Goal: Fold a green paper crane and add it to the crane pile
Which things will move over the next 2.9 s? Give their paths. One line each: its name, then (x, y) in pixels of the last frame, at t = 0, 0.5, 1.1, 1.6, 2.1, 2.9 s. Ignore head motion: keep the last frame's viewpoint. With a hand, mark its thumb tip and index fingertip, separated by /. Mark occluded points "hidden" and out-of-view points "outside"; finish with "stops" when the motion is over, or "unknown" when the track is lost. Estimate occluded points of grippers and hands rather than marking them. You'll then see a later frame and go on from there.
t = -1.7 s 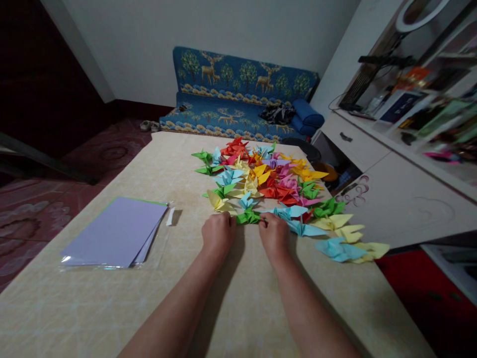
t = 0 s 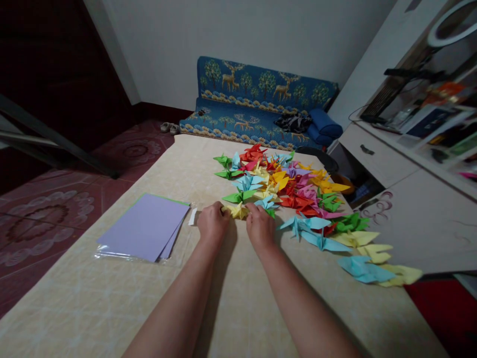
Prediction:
light blue paper crane: (295, 224) (295, 224) (292, 223) (286, 245) (289, 240) (284, 211)
left hand: (226, 210)/(224, 212) (225, 210)/(222, 202) (275, 236)/(273, 234) (294, 255)/(290, 248) (285, 237)/(284, 240) (281, 199)/(278, 199)
right hand: (252, 215)/(246, 206) (252, 216)/(255, 200) (302, 236)/(304, 234) (304, 254)/(308, 262) (308, 238)/(303, 233) (303, 213)/(296, 211)

